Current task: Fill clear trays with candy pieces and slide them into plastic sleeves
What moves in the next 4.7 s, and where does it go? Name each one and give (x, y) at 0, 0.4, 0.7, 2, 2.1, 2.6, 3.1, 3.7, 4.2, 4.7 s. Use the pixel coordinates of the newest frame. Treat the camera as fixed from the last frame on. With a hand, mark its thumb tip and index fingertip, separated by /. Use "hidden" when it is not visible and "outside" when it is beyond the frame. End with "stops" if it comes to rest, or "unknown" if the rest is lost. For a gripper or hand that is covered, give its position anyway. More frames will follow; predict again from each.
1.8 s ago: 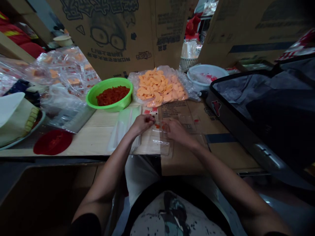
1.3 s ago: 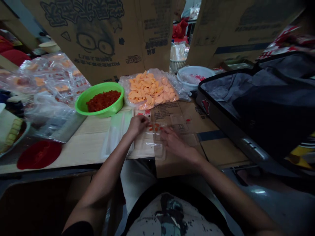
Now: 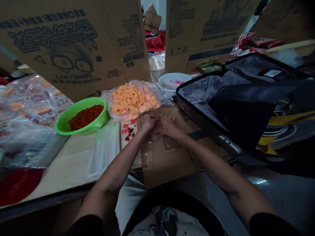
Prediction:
left hand: (158, 120)/(159, 120) (158, 124)/(160, 124) (160, 124)/(162, 125) (169, 115)/(169, 117) (171, 115)/(172, 117) (169, 119)/(170, 117) (156, 130)/(154, 129) (156, 122)/(155, 123) (168, 122)/(170, 119) (162, 123)/(163, 121)
right hand: (162, 127)/(161, 124) (170, 124)/(167, 124) (171, 130)/(165, 126) (168, 120)/(167, 117) (167, 119)/(168, 117) (167, 120)/(168, 121) (173, 123)/(172, 123) (174, 126)/(168, 124) (186, 125)/(181, 122) (175, 133)/(171, 135)

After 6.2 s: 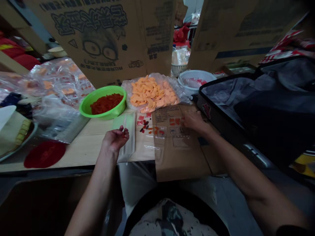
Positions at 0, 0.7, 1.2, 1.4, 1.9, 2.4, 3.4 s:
clear plastic tray: (153, 142) (156, 142) (161, 138) (162, 139) (161, 134) (164, 137) (161, 136)
left hand: (123, 134)/(123, 128) (149, 130)/(151, 129) (147, 142)/(150, 135) (166, 146)/(166, 137) (175, 153)/(181, 145) (158, 132)/(162, 129) (122, 147)/(124, 138)
right hand: (185, 122)/(184, 118) (191, 122)/(186, 119) (187, 122)/(184, 121) (178, 124)/(179, 123) (182, 124)/(181, 122) (164, 127)/(162, 123) unknown

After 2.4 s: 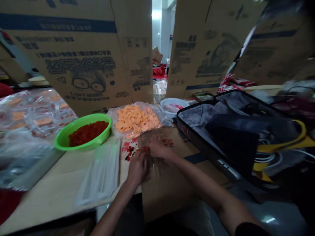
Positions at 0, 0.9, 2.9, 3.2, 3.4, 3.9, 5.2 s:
bunch of pink candy packets: hidden hidden hidden hidden (171, 105) (172, 145) (183, 148)
left hand: (146, 158)/(149, 154) (105, 182)/(108, 171) unknown

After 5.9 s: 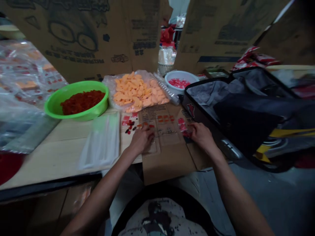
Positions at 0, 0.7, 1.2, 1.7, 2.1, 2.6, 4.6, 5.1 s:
left hand: (152, 136)/(154, 136) (155, 146)/(154, 133) (156, 133)/(158, 131) (164, 129)/(164, 130) (165, 136)/(167, 132) (177, 140)/(176, 130) unknown
right hand: (191, 130)/(187, 127) (191, 131)/(190, 130) (167, 125)/(166, 125) (196, 131)/(192, 128) (192, 136)/(188, 131) (190, 135)/(188, 129) unknown

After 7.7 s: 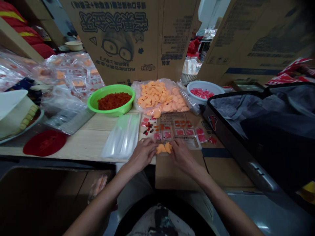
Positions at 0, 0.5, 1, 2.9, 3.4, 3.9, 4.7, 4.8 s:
orange crescent candy: hidden hidden hidden (160, 115) (158, 114) (156, 114) (198, 146) (196, 145)
left hand: (156, 150)/(159, 148) (159, 148)/(159, 147) (154, 132)/(158, 132) (178, 142)/(183, 139) (182, 150)/(184, 149) (181, 153)/(185, 152) (163, 125)/(166, 123) (162, 121)/(165, 119)
right hand: (174, 150)/(168, 146) (168, 154)/(165, 150) (169, 137)/(163, 136) (186, 110)/(181, 110) (158, 118)/(154, 113) (158, 119)/(156, 113) (190, 140)/(194, 138) (188, 136)/(193, 136)

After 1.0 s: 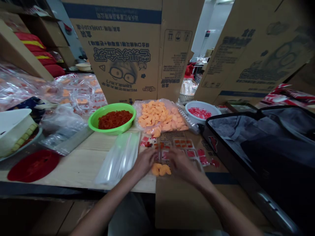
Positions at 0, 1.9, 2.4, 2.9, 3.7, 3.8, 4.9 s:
orange crescent candy: hidden (161, 134) (159, 134) (157, 133) (202, 170) (200, 169) (193, 169)
left hand: (155, 154)/(160, 154) (181, 165)/(186, 162) (185, 174)/(188, 174) (185, 178)/(188, 177) (165, 145)/(168, 143) (164, 141)/(167, 139) (178, 145)/(179, 131)
right hand: (172, 159)/(165, 158) (187, 130)/(182, 130) (159, 138)/(156, 132) (159, 139)/(157, 132) (194, 163)/(197, 161) (191, 158)/(196, 158) unknown

